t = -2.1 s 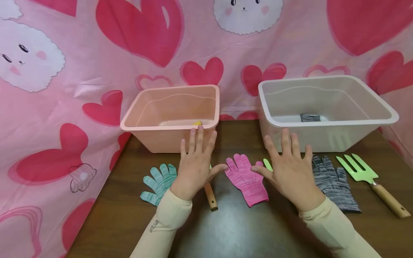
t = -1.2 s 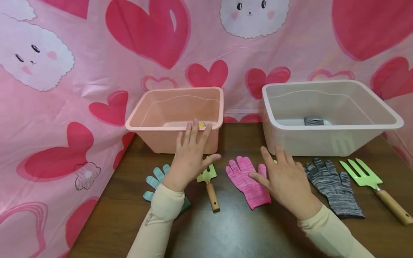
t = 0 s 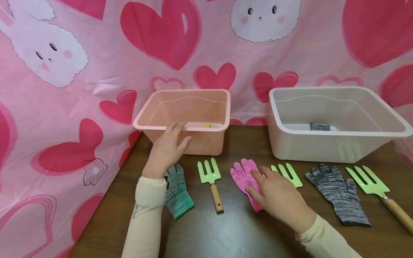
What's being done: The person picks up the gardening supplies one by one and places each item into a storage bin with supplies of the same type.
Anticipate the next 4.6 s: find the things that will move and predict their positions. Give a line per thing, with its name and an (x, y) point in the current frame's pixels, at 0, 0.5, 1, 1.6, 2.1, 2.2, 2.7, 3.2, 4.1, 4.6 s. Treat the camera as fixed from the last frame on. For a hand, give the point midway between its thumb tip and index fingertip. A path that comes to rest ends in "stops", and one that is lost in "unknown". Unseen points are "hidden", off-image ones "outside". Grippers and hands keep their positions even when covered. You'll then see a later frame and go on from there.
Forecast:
small green garden fork with wooden handle: (213, 185) (213, 185) (213, 185) (213, 185) (214, 184) (213, 184) (214, 185) (218, 183) (228, 163) (231, 139)
left hand: (187, 130) (169, 125) (150, 118) (146, 112) stops
right hand: (250, 183) (242, 191) (224, 199) (214, 199) (217, 201) (218, 202) (226, 201) (233, 200) (247, 171) (248, 149)

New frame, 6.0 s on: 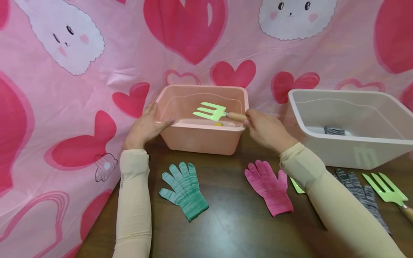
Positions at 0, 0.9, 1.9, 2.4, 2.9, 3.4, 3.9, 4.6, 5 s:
small green garden fork with wooden handle: (227, 115) (207, 103) (205, 105) (205, 107) (204, 121) hidden hidden hidden hidden
right hand: (246, 121) (225, 106) (221, 107) (221, 109) (214, 107) (220, 98) (246, 115) (300, 184) (319, 204)

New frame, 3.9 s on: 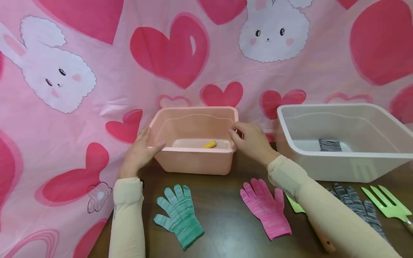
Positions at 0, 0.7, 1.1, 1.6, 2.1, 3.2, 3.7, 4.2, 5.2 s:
small green garden fork with wooden handle: (303, 214) (303, 214) (303, 214) (303, 214) (315, 214) hidden hidden (325, 203) (318, 190)
right hand: (232, 134) (292, 202) (313, 221) (321, 239) (330, 241) unknown

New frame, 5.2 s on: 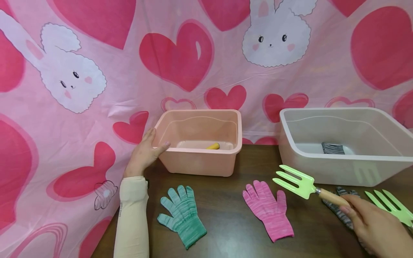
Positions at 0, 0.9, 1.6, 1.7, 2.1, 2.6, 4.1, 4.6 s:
small green garden fork with wooden handle: (318, 191) (305, 179) (283, 160) (280, 160) (272, 156) (260, 150) (242, 140) (235, 139)
right hand: (343, 206) (329, 192) (306, 173) (303, 172) (293, 167) (279, 163) (258, 149) (253, 143)

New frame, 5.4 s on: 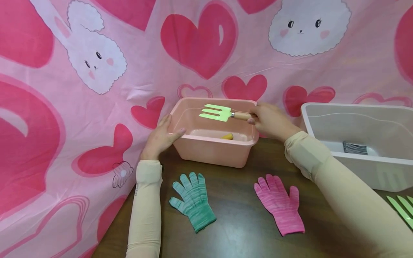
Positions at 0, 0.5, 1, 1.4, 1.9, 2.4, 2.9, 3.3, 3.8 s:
small green garden fork with wooden handle: (233, 114) (226, 111) (226, 107) (221, 107) (219, 108) (220, 110) (218, 136) stops
right hand: (251, 122) (242, 116) (241, 111) (235, 109) (233, 110) (232, 113) (234, 111) (242, 101) unknown

